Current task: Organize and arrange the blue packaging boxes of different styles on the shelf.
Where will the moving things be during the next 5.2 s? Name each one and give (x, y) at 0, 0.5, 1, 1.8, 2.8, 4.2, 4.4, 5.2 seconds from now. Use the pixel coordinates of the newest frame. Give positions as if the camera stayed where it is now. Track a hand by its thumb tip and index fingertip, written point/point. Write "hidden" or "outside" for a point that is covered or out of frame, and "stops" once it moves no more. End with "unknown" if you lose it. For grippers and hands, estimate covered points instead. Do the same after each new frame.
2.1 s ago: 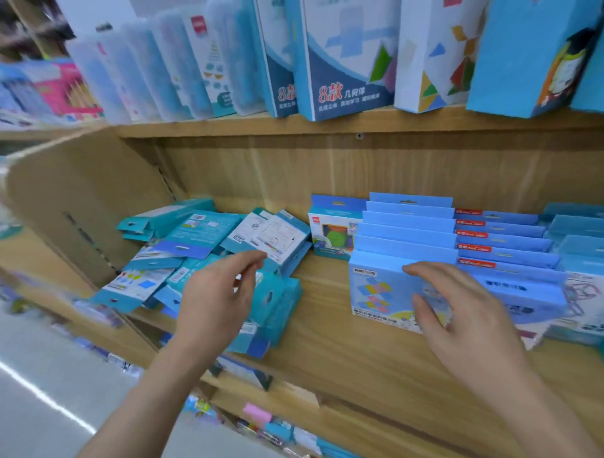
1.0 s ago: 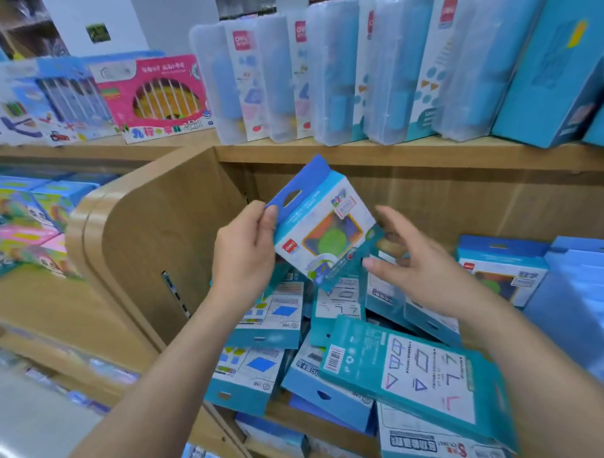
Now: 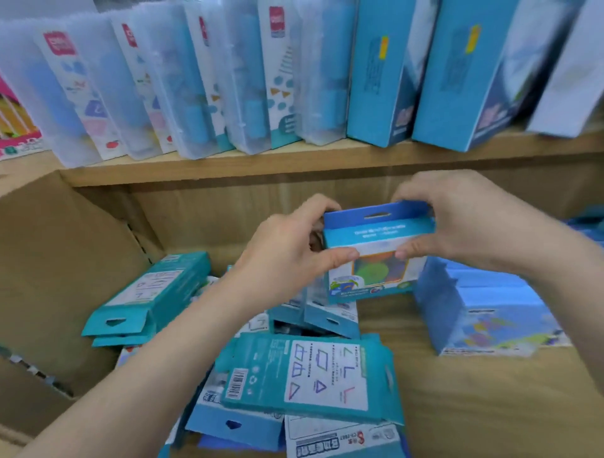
blue box with green circle window: (377, 253) (393, 263) (389, 270) (398, 269) stops
light blue box with cube drawings: (330, 312) (330, 312) (329, 288) (268, 249) (343, 275) outside outside outside
left hand: (360, 250)/(342, 215) (319, 325)/(346, 298) (317, 302)/(336, 286) (208, 239)/(228, 241) (336, 314)/(330, 276) (590, 309)/outside (592, 300)/outside outside
right hand: (393, 259)/(397, 223) (402, 258)/(407, 225) (405, 260)/(399, 231) (323, 249)/(318, 220) (356, 309)/(357, 256) outside outside outside

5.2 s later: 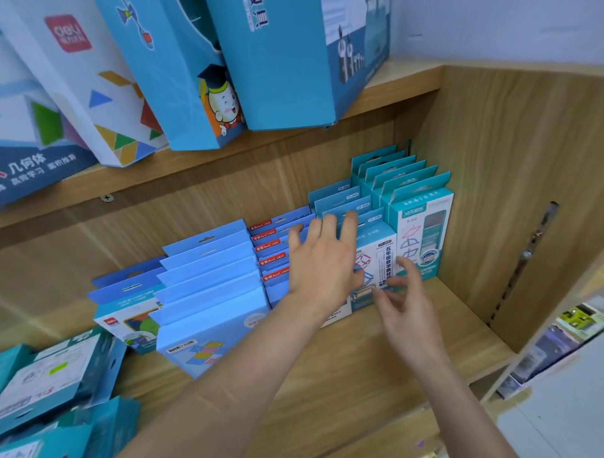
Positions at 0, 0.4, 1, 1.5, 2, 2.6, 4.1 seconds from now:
light blue box with cube drawings: (374, 260) (372, 263) (358, 258) stops
tall teal box with geometry drawings: outside outside outside outside outside outside (450, 289)
left hand: (358, 273)/(342, 215) (363, 268)/(352, 209) (202, 309)/(216, 280) outside outside outside (396, 363)/(386, 307)
right hand: (373, 290)/(394, 256) (368, 308)/(386, 258) (301, 299)/(285, 296) outside outside outside (401, 345)/(476, 269)

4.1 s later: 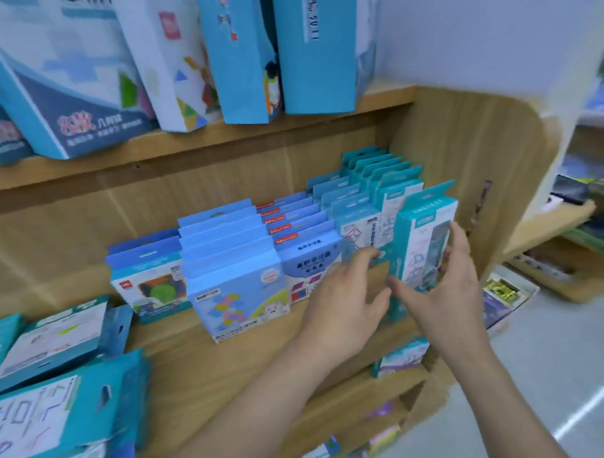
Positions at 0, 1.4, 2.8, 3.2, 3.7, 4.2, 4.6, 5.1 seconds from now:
tall teal box with geometry drawings: (422, 247) (401, 220) hidden hidden hidden hidden (410, 207) (410, 207)
tall teal box with geometry drawings: (52, 414) (52, 414) (52, 414) (53, 411) outside outside outside outside
white and teal box with function graphs: outside outside outside outside outside (67, 440) (106, 291) (136, 322)
left hand: (390, 288)/(382, 251) (394, 221)/(392, 169) outside/(2, 443) outside outside outside outside outside
right hand: (391, 281)/(443, 220) (392, 226)/(418, 175) (75, 444)/(79, 369) outside/(25, 384) outside outside (106, 262)/(94, 296) (129, 280)/(146, 317)

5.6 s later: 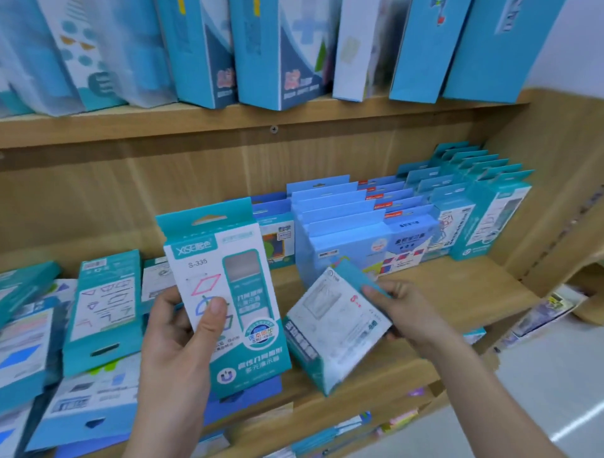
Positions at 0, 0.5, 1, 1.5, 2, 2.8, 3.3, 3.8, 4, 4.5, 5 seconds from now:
tall teal box with geometry drawings: (229, 297) (380, 269) (514, 230) (521, 216) (532, 215) hidden hidden hidden hidden hidden hidden
white and teal box with function graphs: (338, 326) (254, 338) stops
white and teal box with function graphs: (158, 279) (158, 279) (158, 279) (158, 279) (158, 279) (158, 279) (177, 261) (77, 246) (23, 245) (10, 261) (166, 322)
light blue box with colorful shapes: (226, 280) (226, 280) (226, 280) (226, 280) (226, 280) (226, 280) (198, 287) (169, 271) (174, 264) (186, 254) (179, 233)
left hand: (230, 307)/(209, 281) (372, 280)/(352, 260) (481, 251)/(476, 223) (499, 231)/(489, 217) (492, 225)/(483, 214) (171, 282)/(179, 272) (143, 263)/(156, 252) (2, 271)/(25, 240) outside outside (134, 290)/(131, 296)
right hand: (362, 288)/(359, 307) (400, 302)/(401, 271) (471, 254)/(534, 209) (485, 248)/(520, 217) (498, 237)/(525, 210) (263, 250)/(249, 223) (215, 257)/(217, 265) (185, 251)/(162, 257) (188, 244)/(160, 250) (159, 215)/(158, 218) (149, 196)/(147, 201)

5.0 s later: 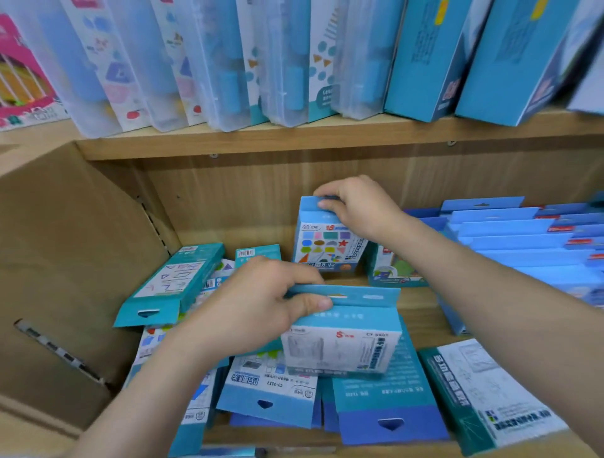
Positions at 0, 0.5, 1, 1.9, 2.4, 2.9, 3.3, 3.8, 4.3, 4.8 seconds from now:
white and teal box with function graphs: (491, 392) (491, 392) (491, 392) (491, 380) (482, 352) (403, 332) (385, 368) (387, 382) stops
white and teal box with function graphs: (342, 330) (342, 325) (340, 315) outside outside outside outside (492, 305) (357, 242) (285, 228)
light blue box with colorful shapes: (328, 236) (337, 248) (338, 237) (340, 251) stops
tall teal box with geometry drawings: (258, 257) (258, 257) (258, 257) (258, 257) (258, 257) (258, 257) (258, 257) (267, 296) (248, 259) (200, 281)
left hand: (333, 297)/(320, 300) (329, 283)/(332, 289) (326, 268)/(332, 277) (513, 450)/(507, 373) (470, 349)/(479, 343) (414, 400)/(416, 344) (438, 434)/(419, 390) (290, 344)/(292, 304) (209, 254)/(204, 255) (132, 262)/(148, 242)
right hand: (318, 200)/(314, 204) (337, 240)/(320, 205) (361, 233)/(351, 198) outside outside outside outside (541, 285)/(493, 248) (388, 207)/(401, 177) (293, 206)/(309, 185)

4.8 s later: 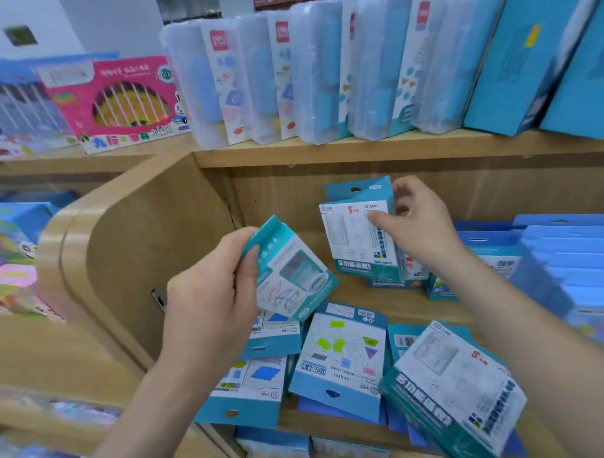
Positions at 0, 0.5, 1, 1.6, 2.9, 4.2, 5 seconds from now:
white and teal box with function graphs: (455, 387) (455, 387) (455, 387) (455, 387) (455, 387) (503, 403) outside
white and teal box with function graphs: (361, 231) (344, 225) (332, 226) (334, 245) (337, 251) stops
tall teal box with geometry drawings: (288, 272) (339, 351) (339, 360) stops
light blue box with white shape-diagram panel: (305, 277) (305, 277) (304, 305) (308, 300) (300, 277) stops
left hand: (252, 248)/(263, 233) (335, 415)/(346, 404) (333, 267)/(320, 275) (322, 267)/(318, 274) (343, 304)/(357, 302) outside/(512, 393) outside/(586, 421)
right hand: (367, 212)/(382, 193) (357, 222)/(369, 200) (339, 217)/(353, 198) (351, 235)/(358, 214) (465, 296)/(456, 280) (552, 393)/(559, 355) outside

